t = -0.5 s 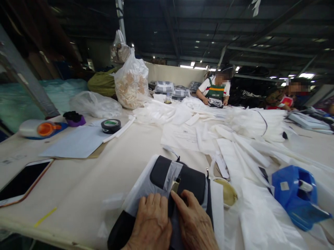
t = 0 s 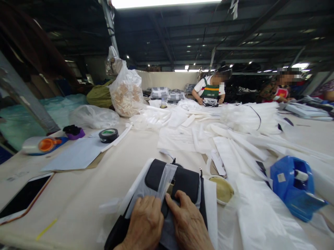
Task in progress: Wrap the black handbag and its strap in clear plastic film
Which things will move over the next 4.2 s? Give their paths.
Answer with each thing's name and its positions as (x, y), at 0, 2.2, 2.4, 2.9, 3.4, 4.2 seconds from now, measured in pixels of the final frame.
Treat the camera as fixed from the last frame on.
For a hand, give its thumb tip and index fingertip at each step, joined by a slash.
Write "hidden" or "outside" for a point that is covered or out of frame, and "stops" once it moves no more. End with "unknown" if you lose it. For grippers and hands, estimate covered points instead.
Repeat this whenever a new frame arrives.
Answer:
narrow clear plastic film strip: (166, 181) (170, 185) (169, 184) (167, 191) (170, 196) (172, 194)
long clear plastic film strip: (110, 212) (110, 212) (110, 212) (110, 212) (116, 200) (120, 197)
left hand: (153, 207)/(160, 214) (151, 204)/(159, 193) (151, 205)/(162, 192) (149, 203)/(159, 193) (114, 194)/(121, 190) (145, 172)/(152, 174)
right hand: (180, 212)/(165, 195) (183, 169)/(180, 174) (185, 169)/(180, 172) (168, 177)/(169, 167) (171, 175)/(172, 164) (171, 178)/(170, 169)

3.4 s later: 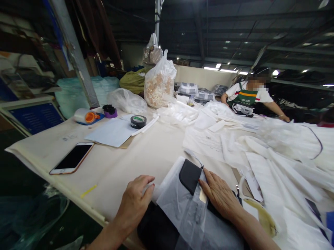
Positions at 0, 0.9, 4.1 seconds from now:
black handbag: (192, 212) (191, 209) (215, 193)
narrow clear plastic film strip: (197, 203) (200, 202) (215, 186)
long clear plastic film strip: (148, 189) (146, 185) (253, 243)
left hand: (151, 185)/(155, 182) (176, 170)/(181, 174) (245, 205)/(232, 191)
right hand: (201, 181)/(202, 169) (201, 184)/(199, 174) (224, 224)/(225, 199)

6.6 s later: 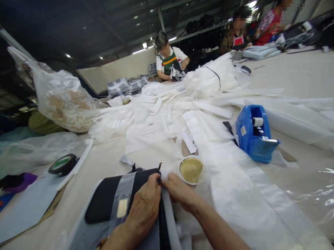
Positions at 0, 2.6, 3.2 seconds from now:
long clear plastic film strip: (199, 194) (198, 216) (217, 213)
left hand: (156, 184)/(161, 177) (181, 211)/(171, 207) (180, 205)/(172, 204)
right hand: (164, 184)/(161, 188) (184, 229)/(185, 234) (175, 224)/(185, 211)

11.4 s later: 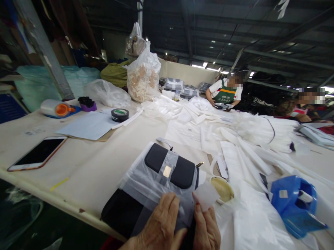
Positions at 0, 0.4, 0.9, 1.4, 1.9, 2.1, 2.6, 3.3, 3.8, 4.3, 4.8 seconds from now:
long clear plastic film strip: (180, 194) (182, 195) (173, 194) (171, 198) (165, 201) (164, 201) (170, 209) (178, 195) (225, 215) (214, 204) (198, 200)
left hand: (174, 226)/(180, 201) (185, 237)/(189, 213) (188, 232)/(192, 220) (192, 233)/(193, 216) (186, 230)/(193, 216) (188, 232)/(192, 218) (190, 229)/(189, 218) (185, 228)/(192, 214) (185, 227)/(191, 215) (184, 228)/(190, 217) (188, 235)/(191, 217)
right hand: (195, 216)/(189, 203) (197, 215)/(194, 199) (184, 215)/(179, 194) (184, 204)/(175, 188) (175, 205)/(165, 197) (171, 201)/(163, 196) (163, 197)/(168, 201) (210, 198)/(183, 186) (248, 221)/(227, 197) (228, 198)/(224, 200) (195, 180)/(193, 190)

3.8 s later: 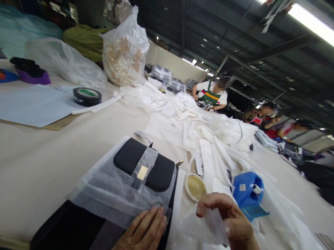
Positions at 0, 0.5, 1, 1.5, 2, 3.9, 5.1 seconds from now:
long clear plastic film strip: (201, 224) (193, 217) (175, 215) (161, 204) (161, 210) (162, 230) (122, 195)
left hand: (156, 237)/(164, 221) (155, 238)/(163, 223) (158, 245)/(164, 223) (160, 245)/(164, 222) (160, 246)/(164, 221) (156, 244)/(164, 221) (161, 237)/(166, 222)
right hand: (223, 230)/(204, 203) (208, 209)/(204, 212) (175, 190)/(171, 200) (166, 203)/(160, 203) (167, 195)/(166, 208) (166, 227)/(153, 230) (129, 198)/(128, 205)

